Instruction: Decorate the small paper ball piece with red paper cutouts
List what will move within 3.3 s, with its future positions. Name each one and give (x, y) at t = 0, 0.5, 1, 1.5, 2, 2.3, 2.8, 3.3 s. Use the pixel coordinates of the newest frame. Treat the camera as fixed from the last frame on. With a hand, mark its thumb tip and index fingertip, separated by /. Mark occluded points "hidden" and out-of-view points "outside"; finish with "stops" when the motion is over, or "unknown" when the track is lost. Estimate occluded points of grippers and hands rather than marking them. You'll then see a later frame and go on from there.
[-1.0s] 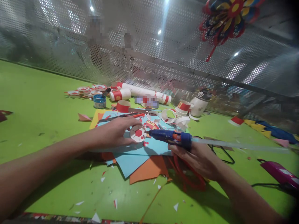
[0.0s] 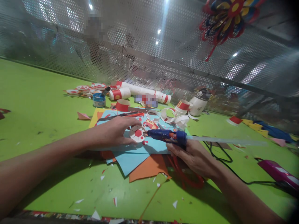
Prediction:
right hand: (167, 144)/(161, 142) (166, 145)/(166, 150) (166, 144)/(162, 145) (167, 143)/(164, 147) (168, 144)/(172, 153) (168, 144)/(174, 153) (168, 144)/(172, 153) (167, 145)/(171, 153)

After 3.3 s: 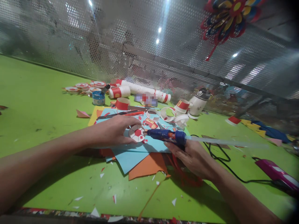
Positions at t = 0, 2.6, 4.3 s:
blue hot glue gun: (167, 135) (187, 123) (190, 128)
right hand: (167, 143)/(171, 151) (188, 128)/(187, 124) (149, 141)/(147, 143)

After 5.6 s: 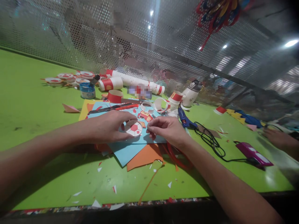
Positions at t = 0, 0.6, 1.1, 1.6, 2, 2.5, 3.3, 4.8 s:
round red and white paper ball piece: (134, 128) (136, 127) (136, 127) (137, 129) (136, 130) (136, 131) (141, 133) (146, 136)
small red paper cutout: (147, 128) (147, 128) (146, 127) (144, 126) (144, 127) (144, 126) (151, 122) (150, 124)
left hand: (134, 135)/(134, 129) (135, 134)/(141, 122) (135, 135)/(141, 121) (137, 136)/(143, 126) (138, 137)/(142, 127) (138, 137)/(141, 127) (140, 141)/(148, 127) (144, 145)/(154, 131)
right hand: (147, 129)/(149, 129) (147, 128)/(149, 128) (147, 128)/(147, 127) (148, 128)/(143, 125) (145, 128)/(142, 129) (146, 127)/(143, 129) (153, 122)/(154, 123) (149, 124)/(154, 126)

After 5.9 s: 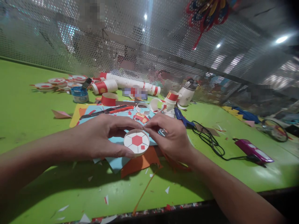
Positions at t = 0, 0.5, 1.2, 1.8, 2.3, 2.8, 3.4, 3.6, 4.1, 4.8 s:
round red and white paper ball piece: (137, 141) (134, 134) (134, 137) stops
small red paper cutout: (144, 128) (144, 130) (141, 134) stops
left hand: (134, 152)/(145, 132) (134, 144)/(138, 127) (134, 146)/(138, 132) (135, 145)/(138, 135) (134, 145)/(137, 136) (134, 146)/(136, 138) (134, 145)/(137, 136) (134, 145)/(138, 135) (134, 146)/(136, 138) (133, 145)/(137, 134)
right hand: (147, 128)/(145, 131) (145, 131)/(146, 134) (143, 134)/(143, 138) (142, 135)/(142, 138) (141, 134)/(142, 137) (140, 137)/(142, 140) (141, 135)/(141, 137) (141, 135)/(142, 136) (144, 135)/(140, 136) (148, 130)/(144, 134)

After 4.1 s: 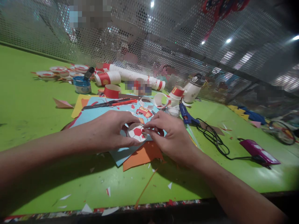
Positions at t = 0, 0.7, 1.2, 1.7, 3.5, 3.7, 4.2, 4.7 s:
left hand: (138, 140)/(139, 132) (137, 139)/(141, 128) (137, 139)/(141, 124) (139, 141)/(142, 126) (138, 140)/(140, 130) (138, 140)/(140, 128) (139, 143)/(140, 134) (141, 144)/(145, 135)
right hand: (148, 129)/(144, 130) (153, 124)/(148, 128) (153, 127)/(147, 128) (151, 129)/(147, 124) (153, 132)/(147, 135) (153, 129)/(150, 132) (149, 132)/(152, 134) (149, 134)/(150, 136)

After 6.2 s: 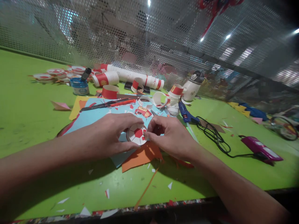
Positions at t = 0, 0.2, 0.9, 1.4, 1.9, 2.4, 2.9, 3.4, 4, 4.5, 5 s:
round red and white paper ball piece: (138, 134) (138, 134) (138, 134) (138, 134) (137, 134) (136, 131) (138, 133) (138, 126) (139, 126) (139, 127) (138, 129)
small red paper cutout: (144, 132) (144, 132) (144, 132) (144, 132) (143, 132) (143, 130) (144, 131) (145, 123) hidden hidden hidden
right hand: (148, 134)/(150, 137) (148, 134)/(150, 138) (147, 134)/(150, 137) (147, 134)/(149, 137) (147, 133)/(150, 137) (153, 126)/(152, 131) (147, 130)/(150, 137) (147, 123)/(147, 134) (144, 119)/(147, 128) (143, 120)/(148, 129) (141, 122)/(147, 131)

